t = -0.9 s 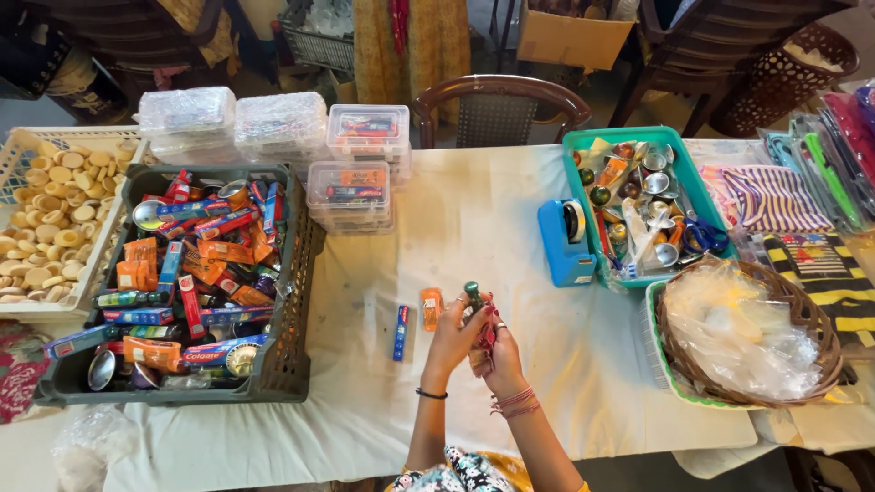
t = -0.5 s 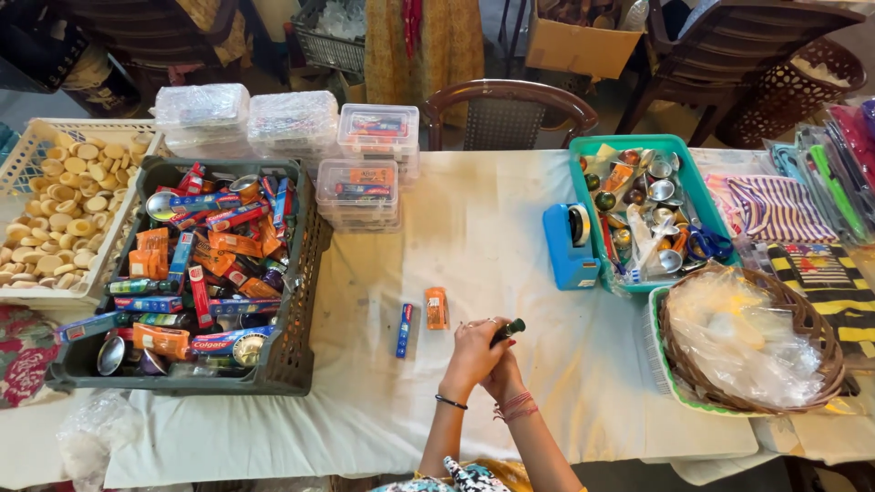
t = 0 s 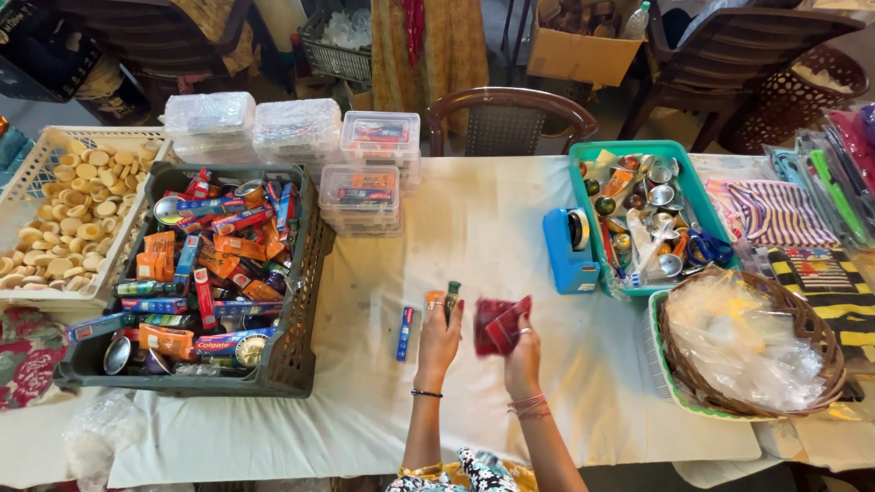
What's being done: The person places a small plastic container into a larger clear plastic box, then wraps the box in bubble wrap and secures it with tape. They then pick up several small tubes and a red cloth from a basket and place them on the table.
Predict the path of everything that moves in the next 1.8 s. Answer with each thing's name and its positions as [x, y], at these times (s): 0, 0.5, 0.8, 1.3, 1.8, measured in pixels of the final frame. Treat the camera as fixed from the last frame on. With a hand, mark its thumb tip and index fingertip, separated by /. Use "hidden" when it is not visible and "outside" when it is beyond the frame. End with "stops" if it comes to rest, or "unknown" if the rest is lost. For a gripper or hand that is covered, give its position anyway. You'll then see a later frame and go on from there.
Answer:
small dark green bottle: [450, 302] [502, 336] [489, 345] [500, 349] [494, 300]
red checked cloth: [499, 325] [531, 318] [502, 306] [509, 316] [476, 322]
left hand: [461, 304]/[451, 295] [508, 344]/[500, 341] [491, 327]/[490, 361] [501, 353]/[499, 373] [488, 336]/[492, 359]
right hand: [523, 318]/[508, 310] [542, 315]/[534, 305] [524, 287]/[501, 285] [525, 304]/[510, 306] [495, 313]/[480, 315]

